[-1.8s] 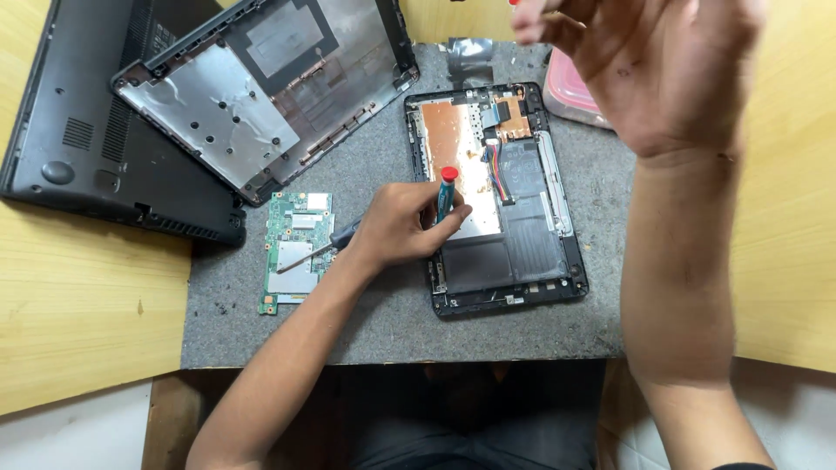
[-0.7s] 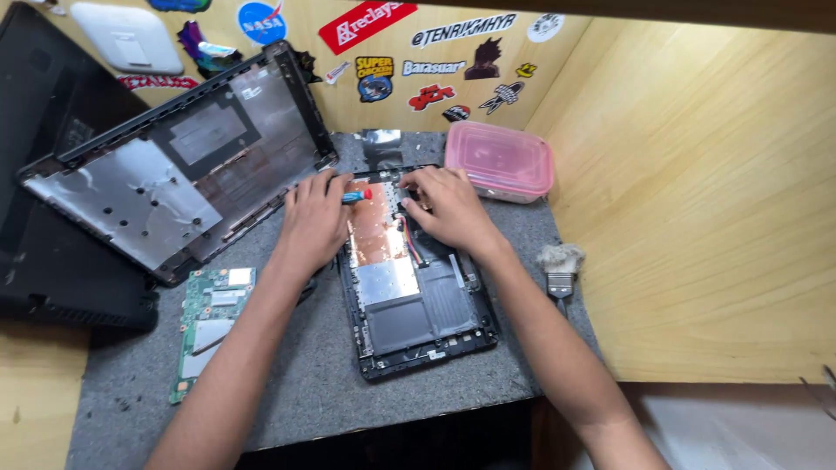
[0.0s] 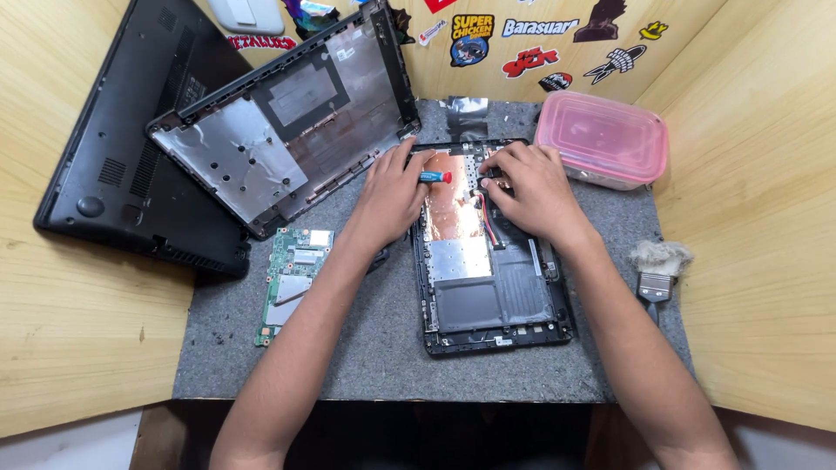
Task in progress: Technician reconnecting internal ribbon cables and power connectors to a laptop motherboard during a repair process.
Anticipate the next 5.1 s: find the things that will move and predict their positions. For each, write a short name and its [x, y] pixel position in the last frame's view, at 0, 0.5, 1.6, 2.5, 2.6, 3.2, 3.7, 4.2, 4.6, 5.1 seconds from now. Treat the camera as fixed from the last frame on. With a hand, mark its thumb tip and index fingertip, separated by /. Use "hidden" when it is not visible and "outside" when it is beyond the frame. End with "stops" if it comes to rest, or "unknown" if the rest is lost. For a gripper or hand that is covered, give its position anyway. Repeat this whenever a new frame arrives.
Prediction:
right hand: [487, 187]/[485, 171] [488, 189]/[483, 176] [502, 191]/[488, 171] [523, 178]/[512, 166] [519, 182]/[510, 168] [514, 187]/[504, 179] stops

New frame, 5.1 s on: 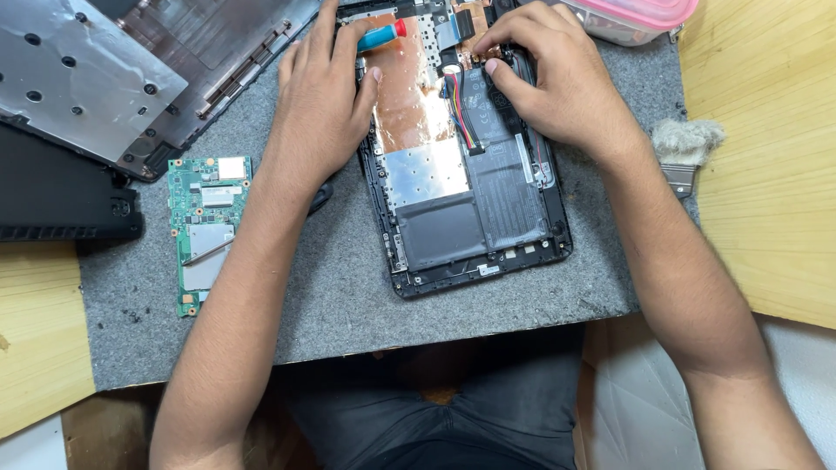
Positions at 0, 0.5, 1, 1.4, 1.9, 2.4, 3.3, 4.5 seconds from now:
teal screwdriver with red cap: [374, 39] [369, 57] stops
left hand: [373, 72]/[371, 29] [415, 104]/[412, 46] [416, 106]/[413, 45] [417, 106]/[412, 45] [418, 106]/[413, 43] [418, 108]/[415, 46] [426, 84]/[414, 85] [434, 93]/[434, 92]
right hand: [492, 63]/[476, 52] [489, 66]/[476, 52] [488, 64]/[475, 53] [477, 58]/[474, 24] [483, 64]/[471, 50] [452, 119]/[462, 85] [449, 118]/[462, 116] [448, 107]/[452, 107]

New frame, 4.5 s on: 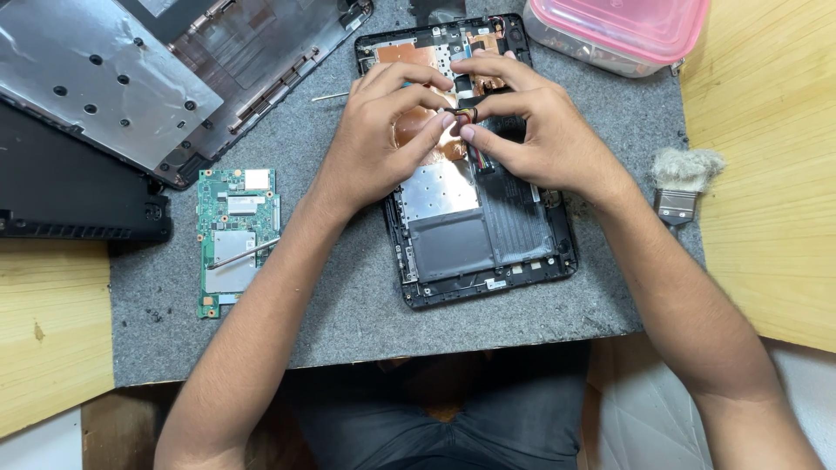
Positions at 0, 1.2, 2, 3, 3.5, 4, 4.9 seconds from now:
left hand: [449, 117]/[448, 116] [446, 114]/[441, 115] [462, 130]/[456, 115] [446, 115]/[444, 119] [456, 122]/[456, 123] stops
right hand: [462, 130]/[464, 130] [466, 126]/[456, 103] [466, 122]/[471, 119] [449, 141]/[445, 124] [451, 143]/[451, 134] [454, 155]/[458, 146] [458, 142]/[466, 138]

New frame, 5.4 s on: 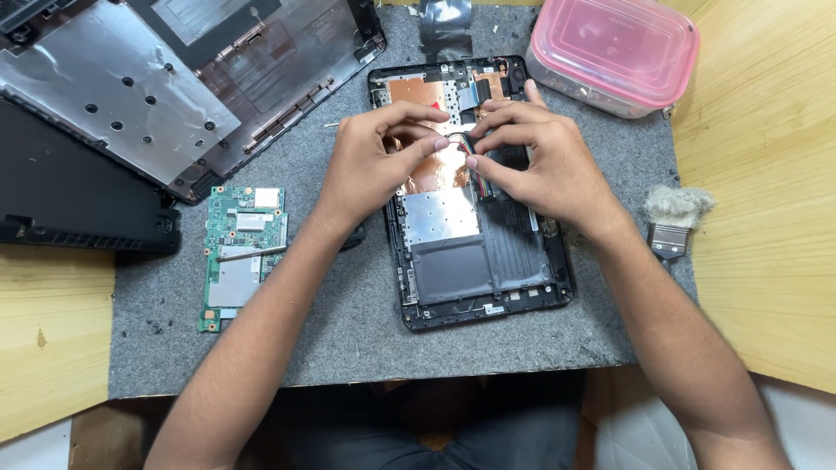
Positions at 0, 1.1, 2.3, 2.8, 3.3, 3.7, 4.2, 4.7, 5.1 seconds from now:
left hand: [446, 143]/[447, 118] [403, 119]/[401, 123] [390, 130]/[399, 105] stops
right hand: [466, 162]/[472, 155] [496, 121]/[483, 115] [489, 140]/[478, 136] stops

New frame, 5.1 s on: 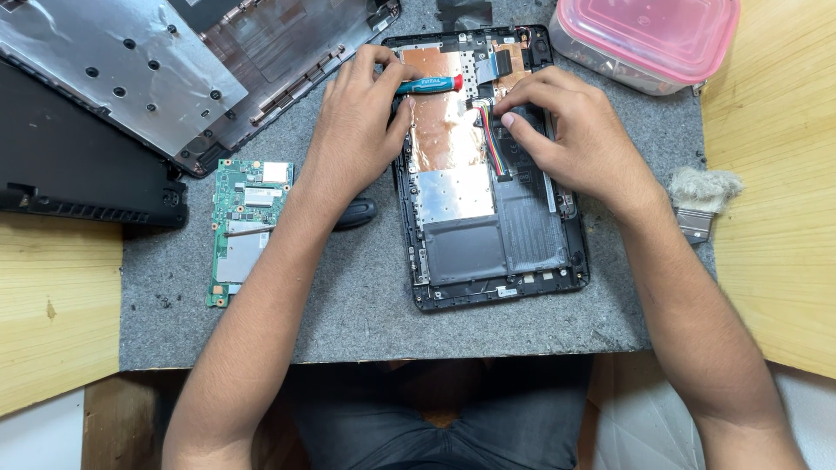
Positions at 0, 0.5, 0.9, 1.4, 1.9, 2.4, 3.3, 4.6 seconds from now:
teal screwdriver with red cap: [421, 86] [421, 86] [421, 87] [419, 100] [419, 104] [418, 98] [415, 100] [394, 16]
left hand: [405, 102]/[413, 76] [404, 103]/[412, 77] [406, 105]/[414, 77] [412, 112]/[415, 82] [410, 115]/[412, 84] [385, 105]/[407, 83] [385, 105]/[398, 92] [430, 38]/[415, 13]

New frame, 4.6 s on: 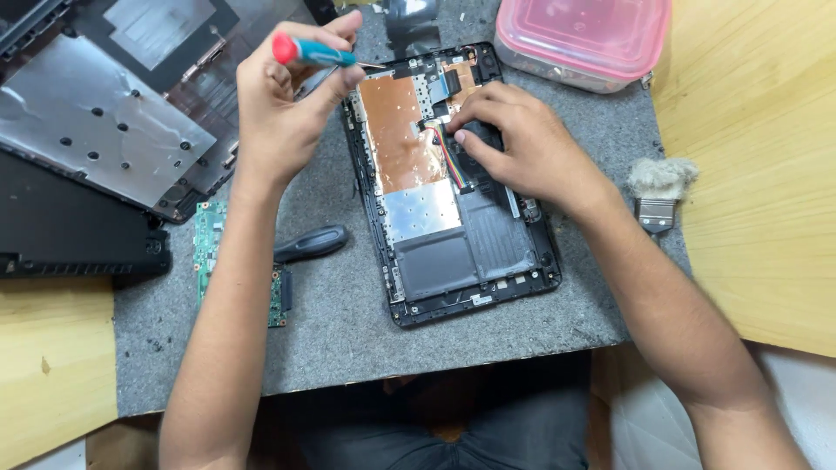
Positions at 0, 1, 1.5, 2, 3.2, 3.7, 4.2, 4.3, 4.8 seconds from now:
teal screwdriver with red cap: [327, 56] [391, 63] [389, 53] [400, 48] [382, 56] [393, 46] [348, 37] [350, 34] [341, 44]
left hand: [364, 71]/[345, 51] [407, 91]/[393, 72] [403, 85]/[396, 57] [401, 84]/[402, 56] [403, 89]/[400, 74] [407, 88]/[394, 85] [382, 70]/[367, 53] [386, 72]/[371, 50] [369, 62]/[362, 56]

